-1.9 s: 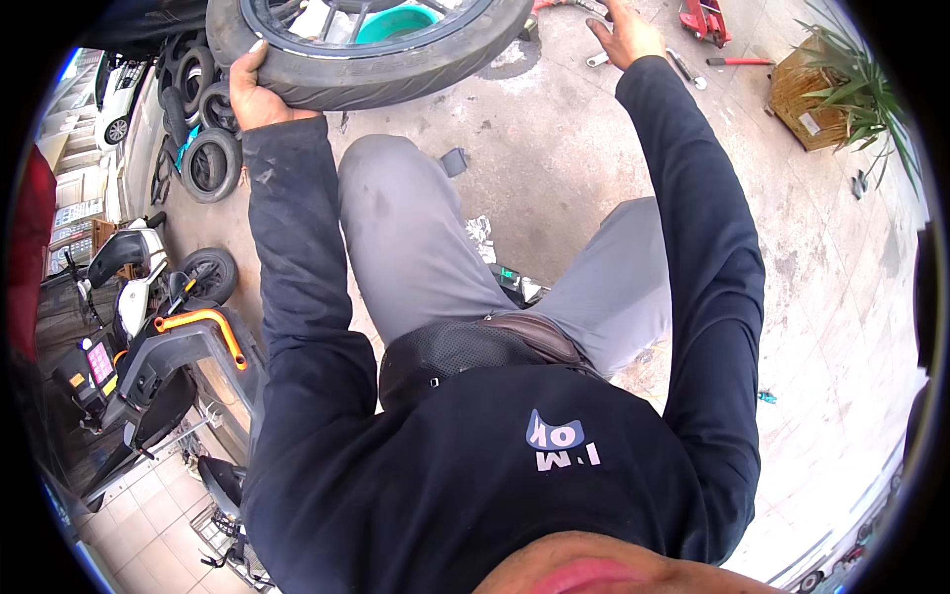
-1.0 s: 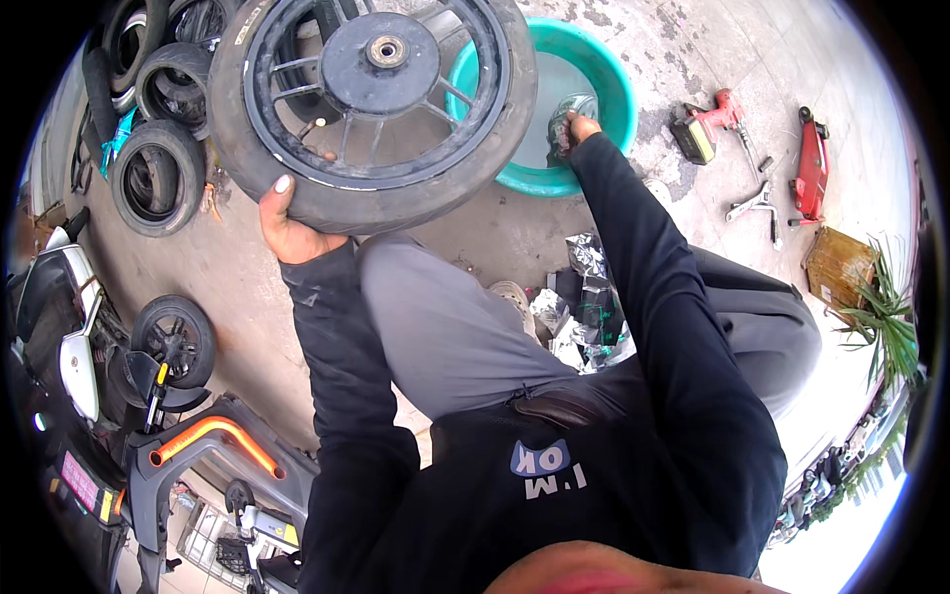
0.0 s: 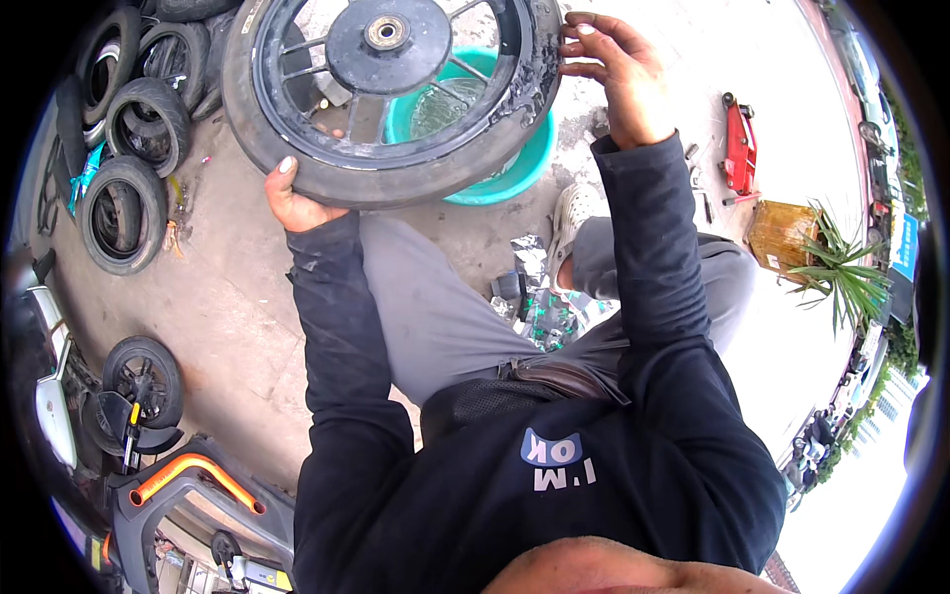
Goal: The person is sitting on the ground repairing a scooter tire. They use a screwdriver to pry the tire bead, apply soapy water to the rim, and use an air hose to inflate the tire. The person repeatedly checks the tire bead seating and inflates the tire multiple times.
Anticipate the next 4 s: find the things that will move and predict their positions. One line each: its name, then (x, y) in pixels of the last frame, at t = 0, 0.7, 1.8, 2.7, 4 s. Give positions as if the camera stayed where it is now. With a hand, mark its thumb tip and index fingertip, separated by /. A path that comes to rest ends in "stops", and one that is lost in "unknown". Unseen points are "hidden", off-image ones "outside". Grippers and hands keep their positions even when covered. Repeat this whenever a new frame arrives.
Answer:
scooter wheel with black tire: (390, 62) (575, 81) (375, 102) (437, 103) (375, 105)
left hand: (282, 166)/(305, 122) (417, 86)/(463, 70) (321, 150)/(305, 126) (371, 145)/(370, 110) (300, 185)/(314, 148)
right hand: (578, 30)/(563, 16) (701, 53)/(683, 53) (493, 144)/(503, 141) (357, 41)/(340, 42) (515, 114)/(517, 122)

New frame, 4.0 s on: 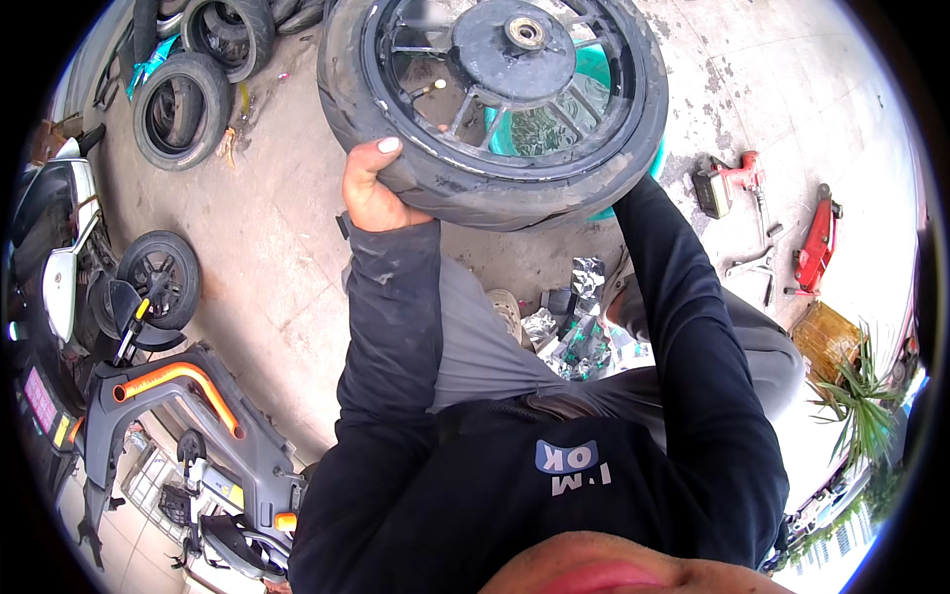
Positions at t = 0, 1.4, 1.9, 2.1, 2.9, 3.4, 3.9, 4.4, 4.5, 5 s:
scooter wheel with black tire: (494, 82) (541, 96) (564, 81) (581, 88) (688, 195) (687, 362) (693, 369) (658, 290) (658, 291) (666, 271)
silver adjustable wrench: (751, 264) (751, 264) (751, 264) (751, 264) (751, 264) (751, 264) (751, 264) (757, 296) (758, 303) (764, 350)
left hand: (382, 147)/(408, 107) (428, 141)/(450, 111) (439, 128)/(461, 84) (434, 76)/(469, 76) (678, 192)/(654, 125) (693, 360)/(714, 310) (706, 363)/(717, 316) (669, 262)/(650, 224) (667, 261)/(652, 224) (695, 221)/(673, 202)
right hand: (621, 129)/(621, 138) (674, 83)/(645, 54) (705, 53)/(676, 60) (737, 63)/(709, 59) (769, 226)/(821, 162) (699, 361)/(730, 341) (720, 361)/(733, 338) (735, 259)/(733, 257) (747, 280)/(745, 275) (728, 360)/(727, 355)

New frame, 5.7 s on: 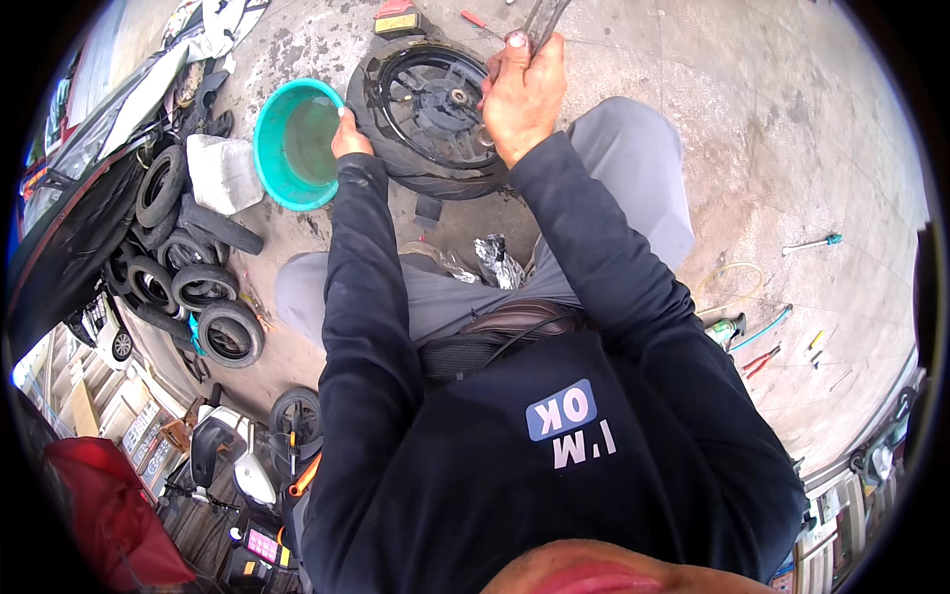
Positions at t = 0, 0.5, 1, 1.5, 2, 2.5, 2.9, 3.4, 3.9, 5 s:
scooter wheel with black tire: (430, 116) (445, 117) (437, 88) (395, 65) (374, 92) (373, 94) (385, 99) (404, 57) (225, 164) (225, 206)
silver adjustable wrench: (540, 27) (632, 32) (613, 97) (613, 97) (613, 97) (613, 97) (613, 97) (613, 97) (613, 97) hidden
left hand: (338, 109)/(354, 112) (398, 111)/(354, 112) (360, 123)/(347, 96) (237, 112)/(295, 68) (221, 111)/(265, 63) (212, 143)/(248, 84) (237, 168)/(257, 98) (251, 109)/(302, 65) (200, 245)/(212, 219) (226, 257)/(233, 239)
right hand: (491, 49)/(495, 49) (611, 29)/(614, 36) outside outside outside outside outside outside (353, 63)/(363, 54) (172, 208)/(179, 213)

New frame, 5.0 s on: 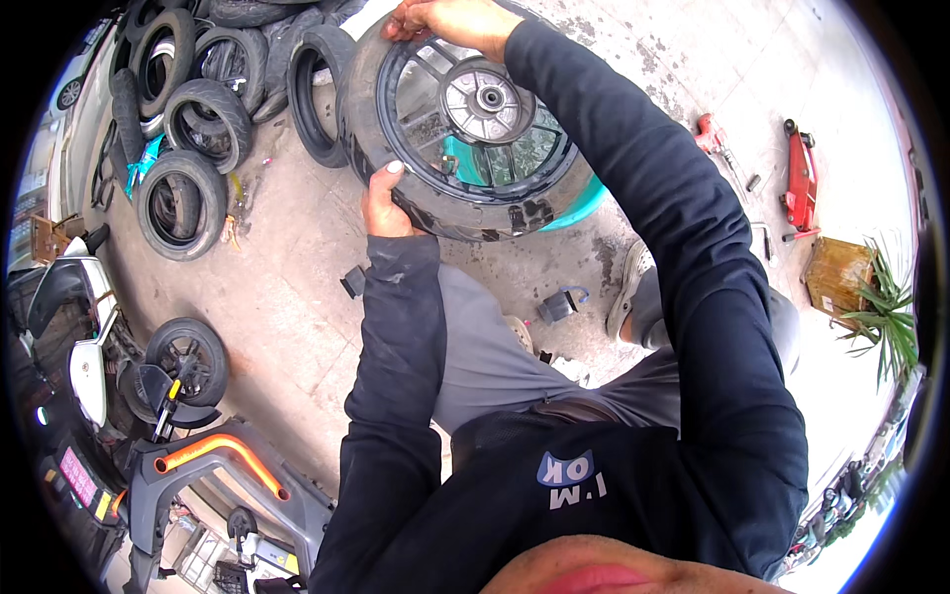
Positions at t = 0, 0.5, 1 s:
scooter wheel with black tire: (468, 116) (491, 84) (466, 85)
left hand: (386, 166)/(410, 154) (404, 141)/(435, 126) (388, 146)/(418, 124)
right hand: (410, 15)/(396, 31) (443, 7)/outside (465, 184)/(417, 152)

